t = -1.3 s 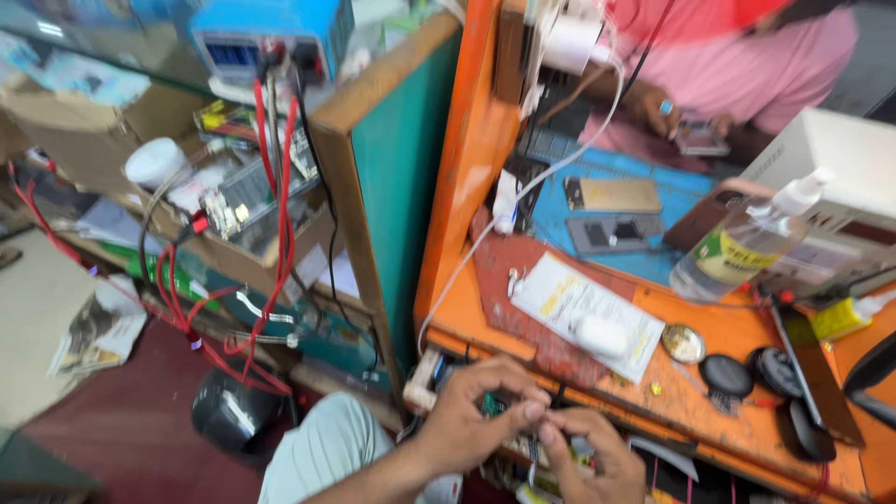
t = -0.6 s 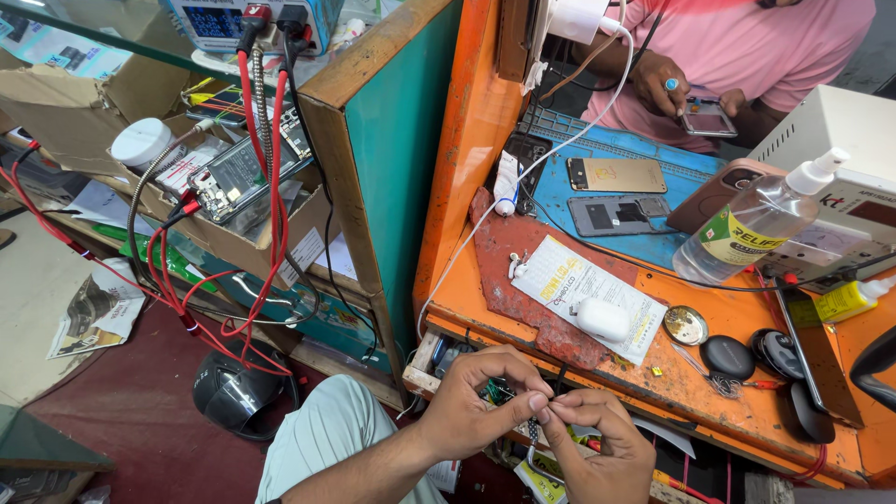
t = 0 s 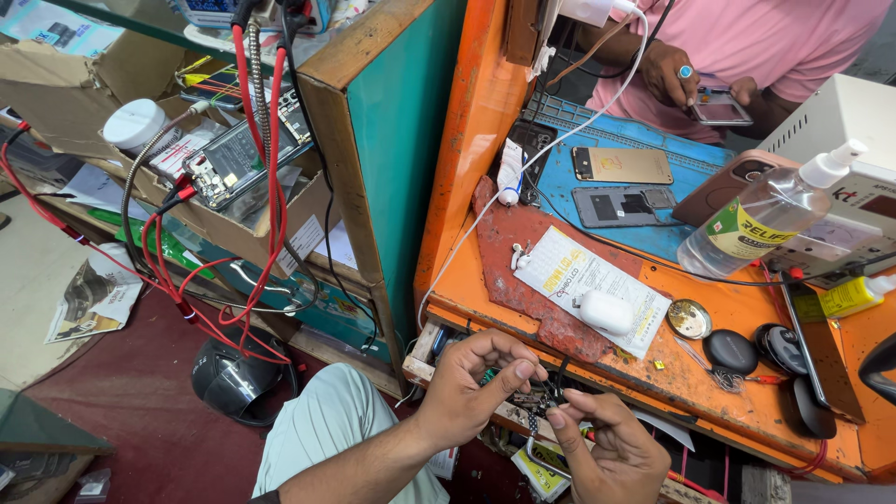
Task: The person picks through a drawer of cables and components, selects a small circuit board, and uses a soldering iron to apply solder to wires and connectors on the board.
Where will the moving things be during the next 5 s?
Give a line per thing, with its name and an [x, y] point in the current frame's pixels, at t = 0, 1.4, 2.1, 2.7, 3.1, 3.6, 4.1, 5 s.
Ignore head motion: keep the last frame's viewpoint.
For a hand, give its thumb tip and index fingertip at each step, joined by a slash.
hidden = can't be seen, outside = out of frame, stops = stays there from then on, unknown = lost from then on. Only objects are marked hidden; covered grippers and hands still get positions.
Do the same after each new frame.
short thin red wire: [549, 392] [529, 377] [522, 372] [519, 363] [537, 367] [566, 374] [551, 372] [530, 270]
left hand: [525, 366]/[532, 362] outside outside outside [560, 411]/[560, 401] [551, 375]/[551, 359] [539, 379]/[544, 364] [527, 273]/[521, 268]
right hand: [558, 412]/[569, 390] [518, 369]/[525, 381] [508, 362]/[518, 373] [507, 355]/[515, 364] [525, 367]/[532, 359] [571, 390]/[595, 374] [553, 376]/[565, 375] [592, 329]/[613, 302]

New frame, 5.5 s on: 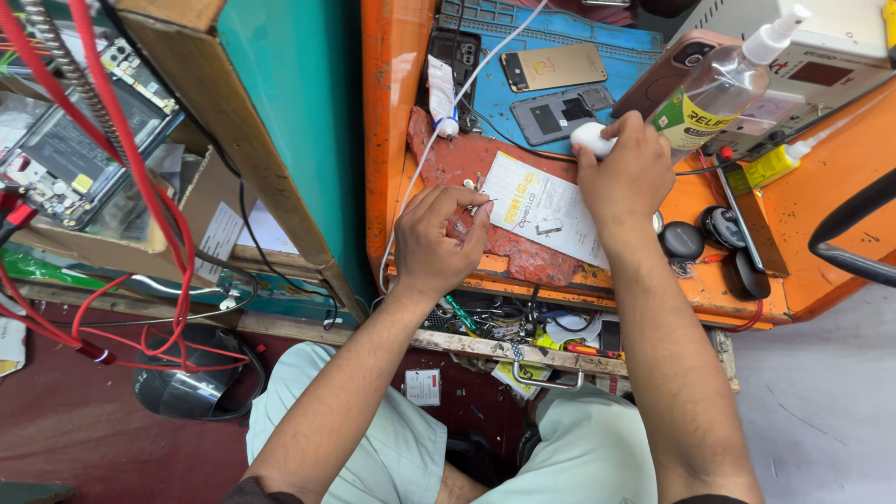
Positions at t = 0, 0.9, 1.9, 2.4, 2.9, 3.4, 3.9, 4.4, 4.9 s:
yellow-handled soldering iron: hidden hidden outside outside [858, 21] [891, 168] [834, 316] [865, 398] [892, 492]
left hand: [486, 206]/[479, 202] [476, 191]/[468, 186] [490, 184]/[483, 179] [494, 194]/[487, 189] [495, 203]/[493, 197] [506, 220]/[503, 214] [562, 288]/[565, 279] [655, 289]/[656, 281] [639, 341]/[642, 332]
right hand: [577, 148]/[610, 138] outside [722, 106]/[729, 76] [661, 276]/[677, 244] [855, 48]/[888, 37] outside [826, 371]/[842, 357] [850, 464]/[856, 449] outside/[864, 495]

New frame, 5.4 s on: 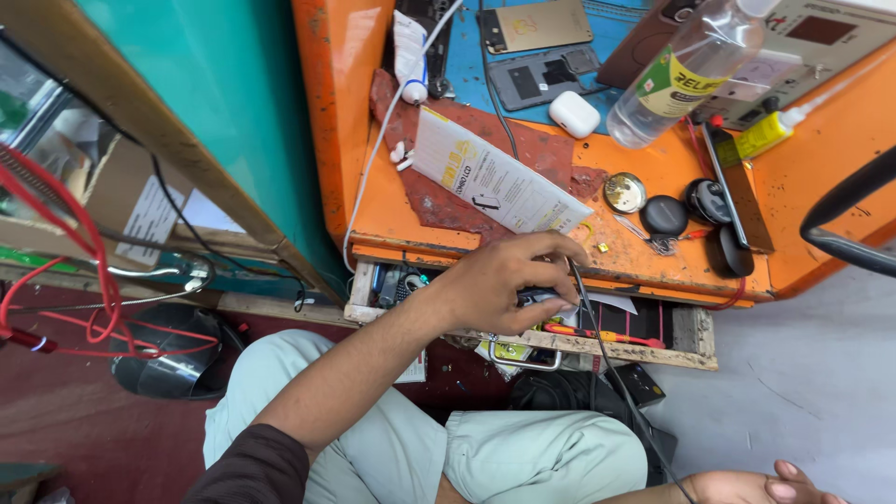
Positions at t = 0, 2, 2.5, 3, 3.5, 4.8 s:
yellow-handled soldering iron: hidden [788, 358] [761, 436] [665, 243] [645, 218] [673, 290]
right hand: outside/[845, 486] [764, 422]/[760, 386] outside/[757, 453] [688, 265]/[676, 244] [666, 249]/[660, 232] [665, 311]/[682, 311]

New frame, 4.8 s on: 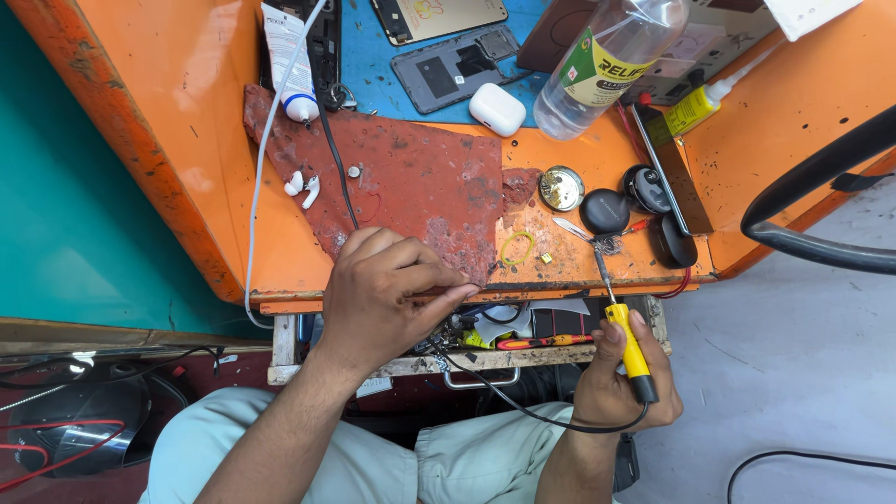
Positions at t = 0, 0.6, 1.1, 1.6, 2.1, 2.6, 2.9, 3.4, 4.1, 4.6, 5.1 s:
yellow-handled soldering iron: [624, 333] [623, 336] [632, 352] [550, 369] [542, 365] [544, 360] [540, 360] [537, 375] [536, 378] [536, 377] [529, 376]
left hand: [471, 292]/[452, 285] [462, 285]/[456, 278] [461, 294]/[449, 289] [459, 307]/[440, 297] [461, 310]/[440, 302] [457, 314]/[444, 304] [456, 309]/[445, 301] [452, 313]/[441, 304] stops
right hand: [618, 318]/[635, 311] [619, 321]/[634, 316] [626, 354]/[644, 340] [543, 366]/[563, 356] [539, 358]/[554, 351] [539, 357]/[551, 349] [537, 356]/[550, 346] [528, 369]/[546, 358] [529, 375]/[548, 363] [530, 377]/[549, 362] [521, 375]/[541, 360]

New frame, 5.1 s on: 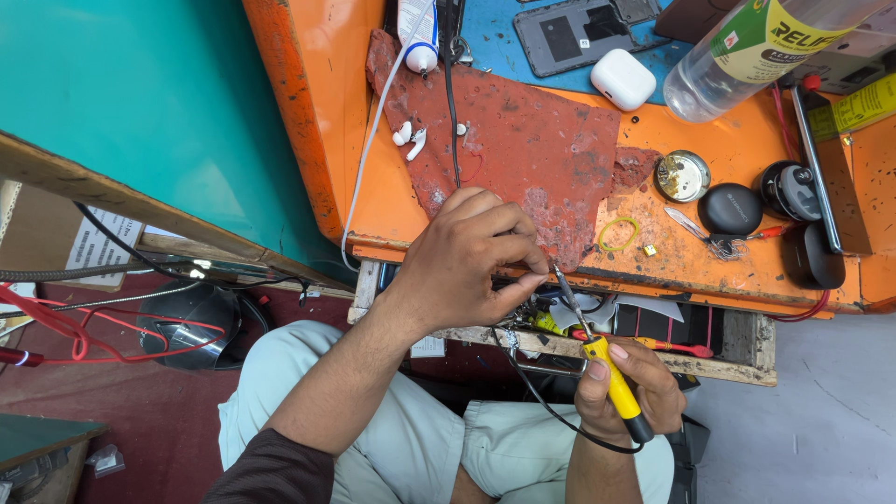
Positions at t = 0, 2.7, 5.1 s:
yellow-handled soldering iron: [605, 364] [655, 328] [653, 334]
left hand: [540, 282]/[529, 271] [548, 457]/[577, 444] [549, 497]/[580, 479]
right hand: [596, 361]/[621, 351] [654, 329]/[667, 323] [657, 326]/[667, 312]

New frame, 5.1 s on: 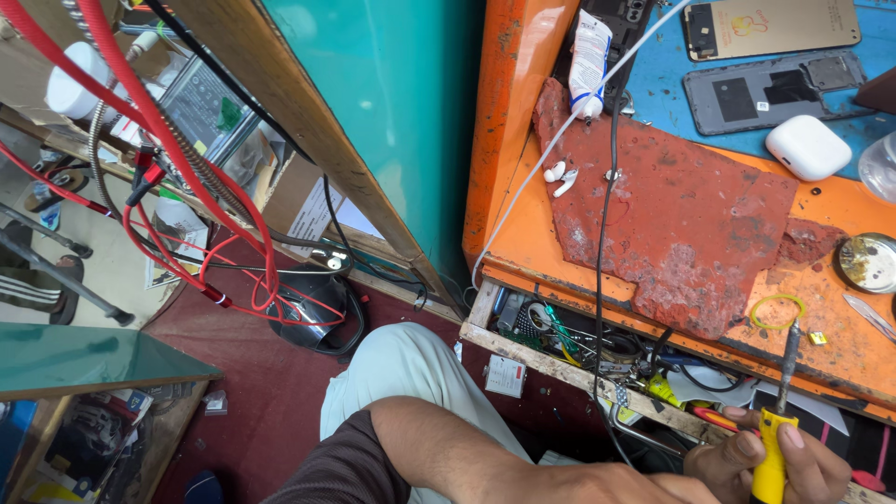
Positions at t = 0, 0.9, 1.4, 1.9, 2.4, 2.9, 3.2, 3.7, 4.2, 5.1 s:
yellow-handled soldering iron: [773, 445] outside outside outside outside outside outside [769, 447] [767, 442] [806, 472]
short thin black wire: hidden [773, 481] [779, 480] [771, 485] [763, 494] [764, 478] [744, 464] [718, 344] [698, 249] [698, 249]
left hand: outside [752, 481]/[768, 465] [763, 486]/[792, 438] [757, 482]/[758, 457] [751, 481]/[749, 462] [759, 463]/[757, 448] [716, 468]/[741, 444] [719, 316]/[719, 301] [626, 209]/[626, 182] [739, 452]/[741, 430]
right hand: [780, 437]/[795, 425] outside [744, 497]/outside [726, 495]/outside outside [730, 494]/outside [724, 475]/outside [718, 423]/[780, 442] [715, 414]/[767, 432] [739, 445]/[807, 473]

